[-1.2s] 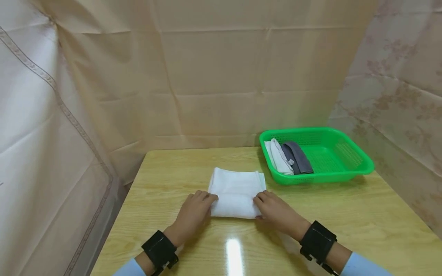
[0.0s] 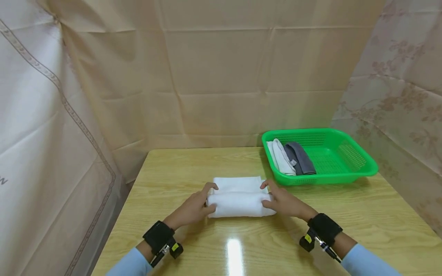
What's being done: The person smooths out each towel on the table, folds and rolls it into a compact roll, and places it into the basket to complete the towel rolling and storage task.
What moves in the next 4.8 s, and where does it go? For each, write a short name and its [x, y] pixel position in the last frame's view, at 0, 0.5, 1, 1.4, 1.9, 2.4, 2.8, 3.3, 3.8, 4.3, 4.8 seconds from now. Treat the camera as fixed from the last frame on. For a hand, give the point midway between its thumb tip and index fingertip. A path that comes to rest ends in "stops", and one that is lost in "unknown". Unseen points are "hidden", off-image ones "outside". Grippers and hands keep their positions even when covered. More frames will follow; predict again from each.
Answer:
left hand: [218, 197] [220, 197] [221, 202] [219, 198] [223, 201] [220, 201] [219, 204] [225, 207] [228, 207] [226, 206] [227, 210]
right hand: [262, 195] [262, 196] [260, 202] [259, 197] [260, 191] [257, 199] [256, 200] [257, 206] [246, 208] [251, 207] [247, 205]

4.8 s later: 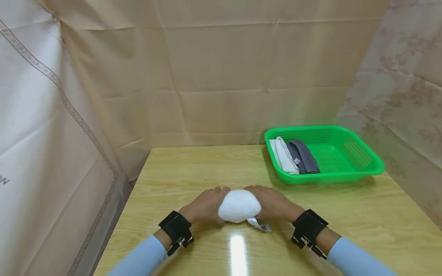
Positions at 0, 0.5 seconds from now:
fluffy white towel with tag: [240, 205] [240, 191]
left hand: [228, 209] [227, 188]
right hand: [249, 204] [254, 191]

